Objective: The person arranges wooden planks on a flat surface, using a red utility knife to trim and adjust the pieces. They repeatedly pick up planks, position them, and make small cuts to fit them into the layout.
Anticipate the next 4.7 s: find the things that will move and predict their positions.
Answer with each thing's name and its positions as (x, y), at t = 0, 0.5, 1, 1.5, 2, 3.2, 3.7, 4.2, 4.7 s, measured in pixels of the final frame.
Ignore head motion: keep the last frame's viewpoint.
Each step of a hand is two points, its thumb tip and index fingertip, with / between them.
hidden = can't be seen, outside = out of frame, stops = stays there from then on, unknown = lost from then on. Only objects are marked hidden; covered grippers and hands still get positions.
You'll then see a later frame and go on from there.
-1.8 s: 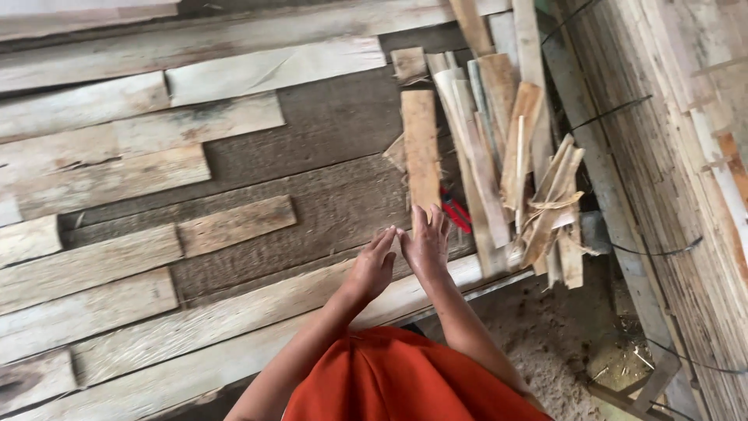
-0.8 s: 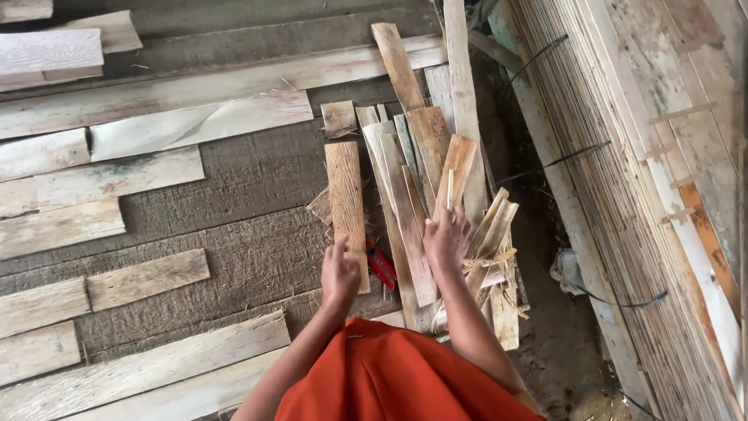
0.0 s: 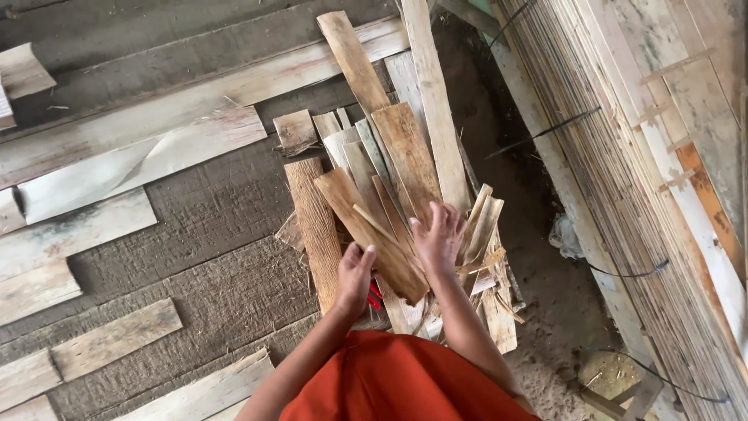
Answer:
wide mottled brown veneer plank: (408, 164) (365, 184) (321, 203) (279, 230) (186, 333) (159, 357) (154, 361) (155, 361) (148, 368)
left hand: (370, 252)/(372, 247) (391, 238)/(395, 243) (334, 244)/(338, 234) (291, 305)/(266, 286) (207, 370)/(149, 376) (170, 379)/(129, 383) (143, 367)/(105, 362) (140, 367)/(101, 363) (148, 355)/(101, 358)
right hand: (414, 222)/(427, 207) (443, 212)/(437, 208) (394, 248)/(413, 229) (340, 258)/(342, 245) (241, 313)/(238, 298) (198, 341)/(202, 321) (202, 341)/(205, 321) (216, 329)/(216, 312) (182, 325)/(155, 305)

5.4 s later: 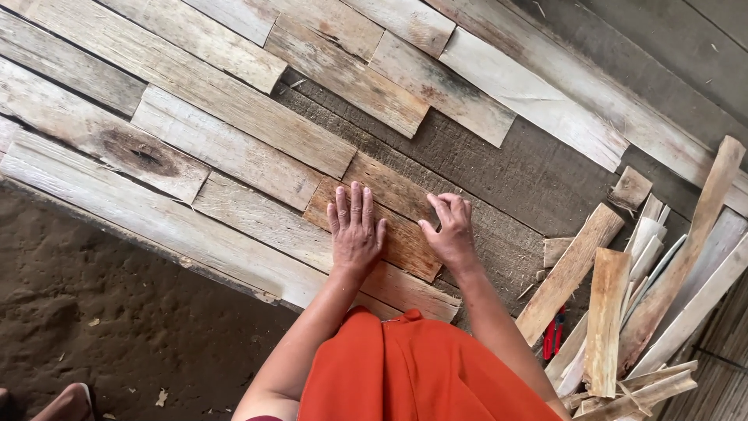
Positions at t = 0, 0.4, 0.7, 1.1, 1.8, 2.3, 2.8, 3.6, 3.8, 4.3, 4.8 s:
right hand: (424, 225)/(430, 199) (424, 226)/(430, 200) (425, 225)/(430, 200) (426, 224)/(431, 197) (435, 258)/(450, 236) (434, 255)/(445, 229) (429, 231)/(438, 212) (422, 224)/(432, 194) (438, 227)/(448, 200) (495, 282)/(511, 269) (545, 321)/(563, 312)

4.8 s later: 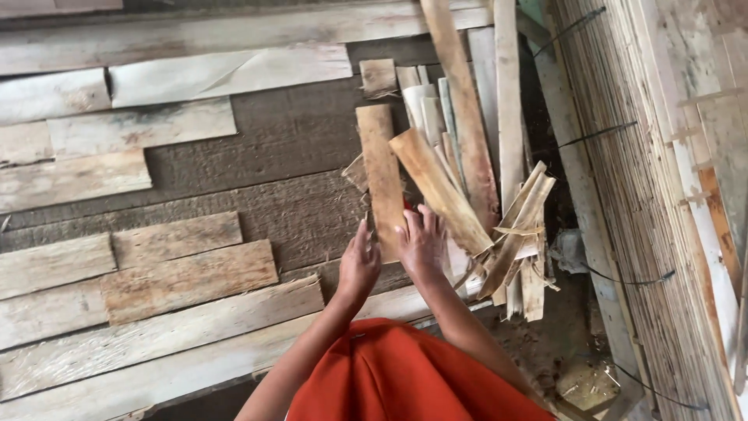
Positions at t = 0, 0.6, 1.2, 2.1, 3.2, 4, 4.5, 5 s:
orange-tan grained veneer plank: (382, 184) (373, 179) (364, 175) stops
curled orange and cream veneer strip: (441, 193) (451, 179) (516, 198) (520, 223) (562, 155) hidden hidden hidden
bunch of veneer scraps: (514, 240) (514, 240) (531, 256) (513, 284) (550, 205) hidden hidden hidden
long pale veneer strip: (508, 99) (508, 99) (508, 99) (508, 99) (508, 99) (508, 99) (508, 96) (462, 111)
left hand: (378, 248)/(365, 222) (384, 236)/(378, 223) (457, 241)/(464, 230) (504, 260)/(503, 243) (569, 187)/(534, 172) (538, 161)/(535, 153) (466, 189)/(467, 169) (470, 202)/(462, 177)
right hand: (401, 231)/(406, 213) (451, 217)/(473, 187) (497, 229)/(530, 216) (514, 248)/(532, 244) (562, 188)/(553, 182) (534, 156)/(533, 155) (506, 195)/(519, 161) (492, 207)/(503, 173)

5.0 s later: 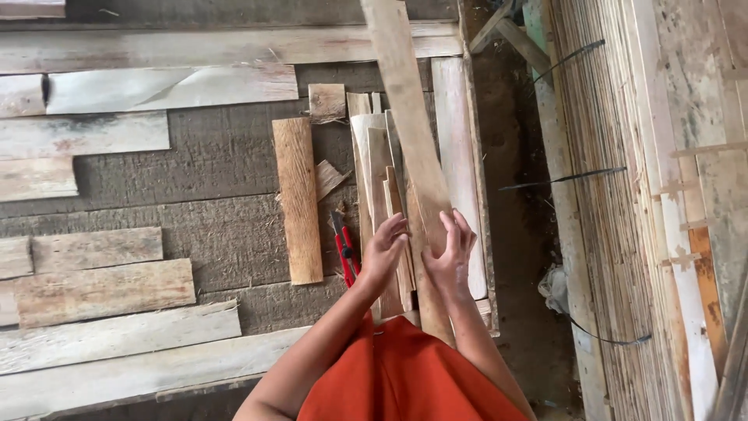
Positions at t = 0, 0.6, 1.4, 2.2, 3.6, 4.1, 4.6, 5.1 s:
orange-tan grained veneer plank: (298, 200) (298, 200) (298, 200) (298, 200) (277, 172) (282, 180) stops
long pale veneer strip: (415, 140) (439, 145) stops
small square veneer offcut: (327, 102) (327, 102) (327, 102) (327, 102) (327, 102) (311, 162) (400, 177) (490, 177)
small ragged veneer offcut: (328, 179) (328, 179) (328, 179) (328, 179) (313, 118) (315, 168) (396, 179) (496, 180)
narrow tan veneer offcut: (394, 234) (394, 233) (422, 213) hidden hidden hidden hidden hidden
left hand: (403, 241)/(398, 213) (373, 252)/(368, 226) (380, 249)/(376, 236) (422, 225)/(425, 204) (304, 194)/(280, 170) (294, 167)/(294, 159) (368, 184)/(371, 170) (510, 214)/(508, 198)
right hand: (431, 248)/(441, 214) (384, 256)/(398, 234) (425, 239)/(425, 232) (474, 189)/(483, 184) (326, 136)/(327, 123) (318, 177)/(336, 187) (406, 177)/(426, 144) (512, 184)/(507, 187)

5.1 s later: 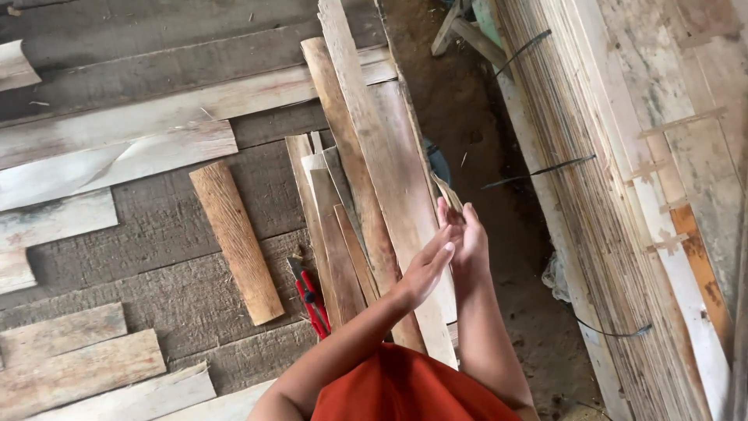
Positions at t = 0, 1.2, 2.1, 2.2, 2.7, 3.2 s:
orange-tan grained veneer plank: (236, 243) (236, 243) (236, 243) (236, 243) (229, 248) (341, 210)
grey-beige veneer plank: (335, 251) (324, 232) (239, 278) (228, 289) (201, 295) (238, 276)
left hand: (455, 244)/(457, 224) (338, 258)/(347, 258) (244, 292)/(230, 278) (230, 300)/(217, 287) (210, 311)/(193, 293) (234, 288)/(215, 265)
right hand: (466, 204)/(464, 206) (335, 290)/(339, 273) (294, 289)/(293, 283) (276, 294)/(278, 277) (251, 284)/(259, 273) (360, 251)/(370, 229)

